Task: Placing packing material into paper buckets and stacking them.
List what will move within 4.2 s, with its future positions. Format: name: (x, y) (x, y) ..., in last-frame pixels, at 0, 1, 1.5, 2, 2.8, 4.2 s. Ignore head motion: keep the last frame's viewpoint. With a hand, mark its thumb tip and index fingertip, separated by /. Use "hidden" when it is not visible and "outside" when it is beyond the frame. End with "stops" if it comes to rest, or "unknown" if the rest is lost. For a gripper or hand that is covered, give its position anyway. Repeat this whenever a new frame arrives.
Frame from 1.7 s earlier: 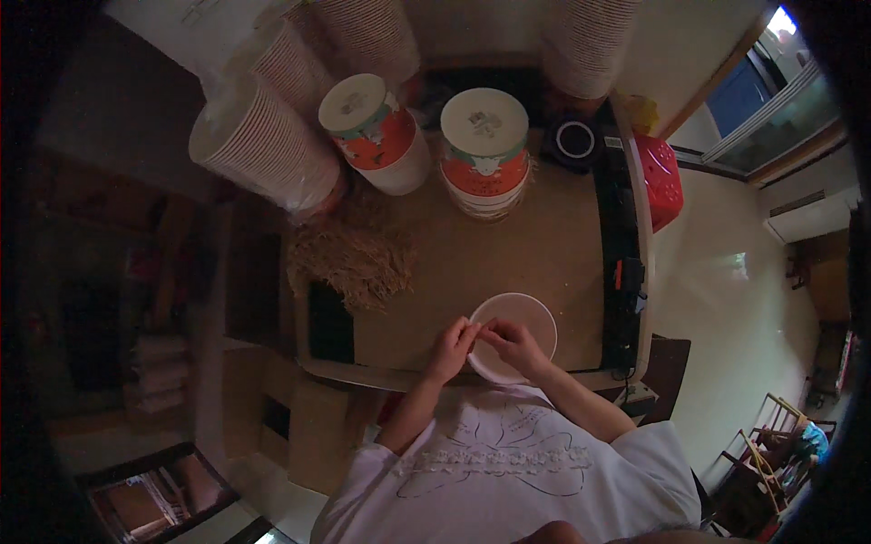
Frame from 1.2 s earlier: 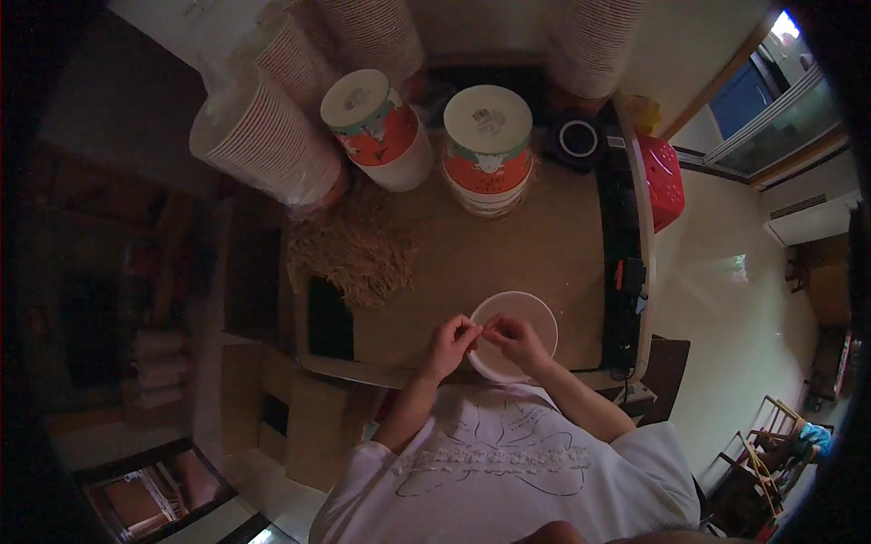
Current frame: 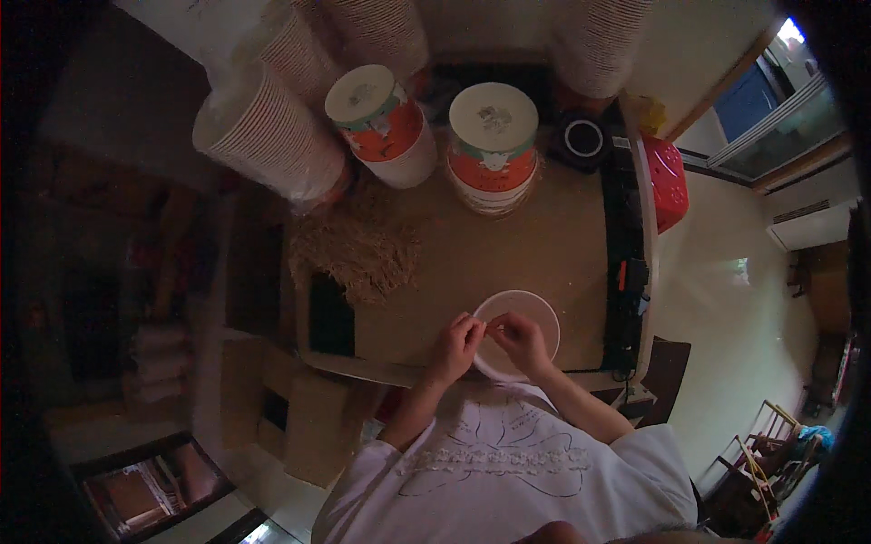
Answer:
orange paper bucket with white interior: (516, 335) (512, 335) (516, 335) (529, 334) (533, 331) (540, 334)
piece of brown twine: (486, 326) (476, 312) (480, 314) (493, 316) (500, 321) (504, 316)
left hand: (480, 328)/(478, 329) (467, 316)/(476, 303) (470, 319)/(479, 305) (485, 316)/(488, 311) (480, 310)/(481, 298) (497, 316)/(499, 306)
right hand: (491, 334)/(492, 329) (485, 318)/(483, 315) (487, 317)/(486, 315) (500, 319)/(499, 319) (510, 331)/(509, 325) (512, 323)/(508, 324)

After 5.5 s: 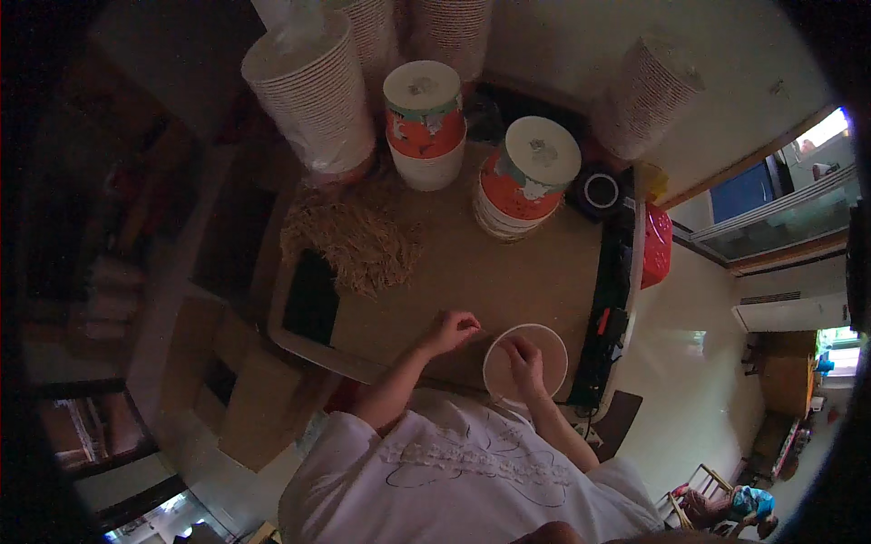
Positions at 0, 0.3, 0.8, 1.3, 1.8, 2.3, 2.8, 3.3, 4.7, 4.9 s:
left hand: (476, 331)/(476, 328) (467, 327)/(466, 325) (465, 327)/(462, 326) (479, 329)/(482, 333) (485, 321)/(485, 326) (489, 344)/(487, 341) (492, 347)/(496, 341) (487, 333)/(492, 334) (486, 338)/(490, 338) (487, 343)/(487, 342)
right hand: (508, 346)/(503, 346) (510, 347)/(505, 349) (516, 350)/(510, 352) (484, 344)/(481, 337) (492, 327)/(496, 329) (497, 325)/(498, 326) (500, 323)/(500, 322) (507, 331)/(507, 327) (501, 341)/(501, 338) (501, 342)/(501, 338)

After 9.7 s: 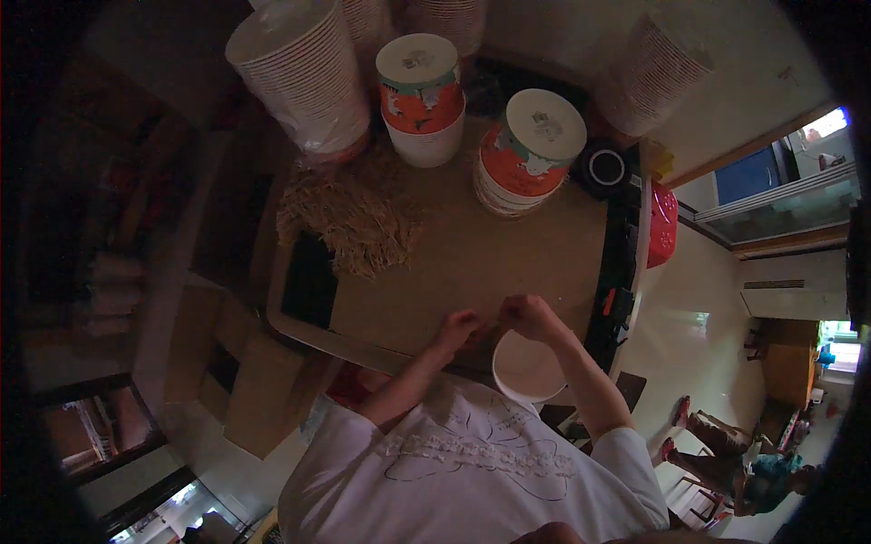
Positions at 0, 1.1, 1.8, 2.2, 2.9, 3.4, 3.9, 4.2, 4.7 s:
piece of brown twine: (491, 322) (492, 319) (493, 314) (488, 303) (486, 308) (483, 309) (486, 303) (488, 301) (498, 306)
left hand: (481, 321)/(484, 324) (482, 317)/(486, 319) (486, 308)/(488, 313) (489, 300)/(489, 303) stops
right hand: (503, 319)/(505, 316) (510, 316)/(510, 314) (507, 319)/(506, 315) (499, 308)/(501, 305) (506, 312)/(504, 309) (493, 303)/(498, 301) (496, 304)/(500, 302) (498, 303)/(504, 301) (505, 316)/(514, 311)

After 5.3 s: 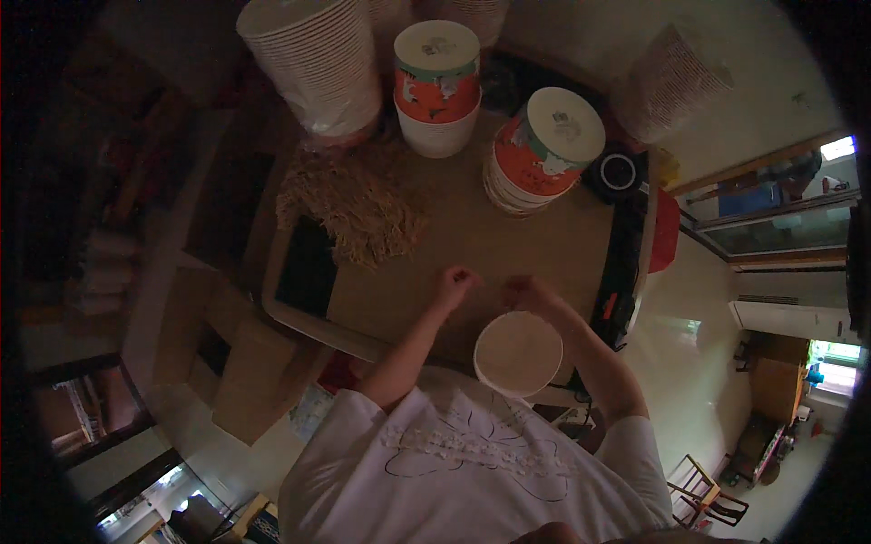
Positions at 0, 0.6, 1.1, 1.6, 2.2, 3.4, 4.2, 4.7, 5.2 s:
orange paper bucket with white interior: (517, 351) (514, 350) (519, 354) (523, 355) (526, 356) (532, 354) (530, 351) (533, 352) (516, 299)
piece of brown twine: (486, 286) (491, 282) (480, 302) (489, 298) (459, 289) (465, 292) (466, 291) stops
left hand: (473, 278)/(476, 281) (490, 277)/(487, 276) (472, 278)/(470, 283) (487, 307)/(496, 289) (518, 319)/(518, 312) (513, 307)/(516, 304) (512, 297)/(511, 297) (498, 308)/(497, 308) (472, 282)/(471, 284)
right hand: (505, 292)/(503, 296) (497, 286)/(500, 297) (505, 314)/(505, 315) (515, 314)/(513, 313) (532, 323)/(534, 316) (533, 310)/(533, 310) (530, 317)/(530, 317) (542, 319)/(540, 316) (542, 268)/(544, 267)

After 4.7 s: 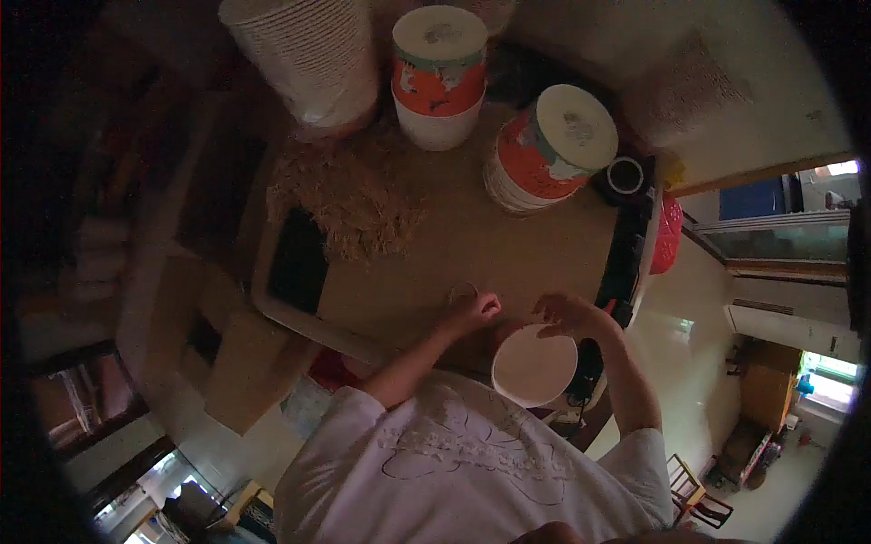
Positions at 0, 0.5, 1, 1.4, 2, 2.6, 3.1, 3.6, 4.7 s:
orange paper bucket with white interior: (529, 360) (514, 306) (516, 296) (517, 295) (524, 318) (533, 348) (533, 348) (533, 348) (512, 339)
piece of brown twine: (464, 290) (464, 289) (485, 337) hidden hidden (518, 345) (522, 350) (522, 344) (509, 303)
left hand: (494, 310)/(493, 310) (469, 287)/(467, 288) (498, 343)/(498, 341) (502, 299)/(504, 295) (487, 300)/(499, 278) (510, 335)/(518, 339) (516, 350)/(522, 343) (516, 342)/(519, 342) (502, 293)/(514, 288)
right hand: (540, 327)/(539, 322) (543, 273)/(545, 271) (516, 251)/(518, 246) (527, 364)/(520, 355) (661, 382)/(664, 372) (528, 356)/(545, 316) (538, 366)/(541, 328) (527, 359)/(534, 324) (504, 319)/(500, 313)

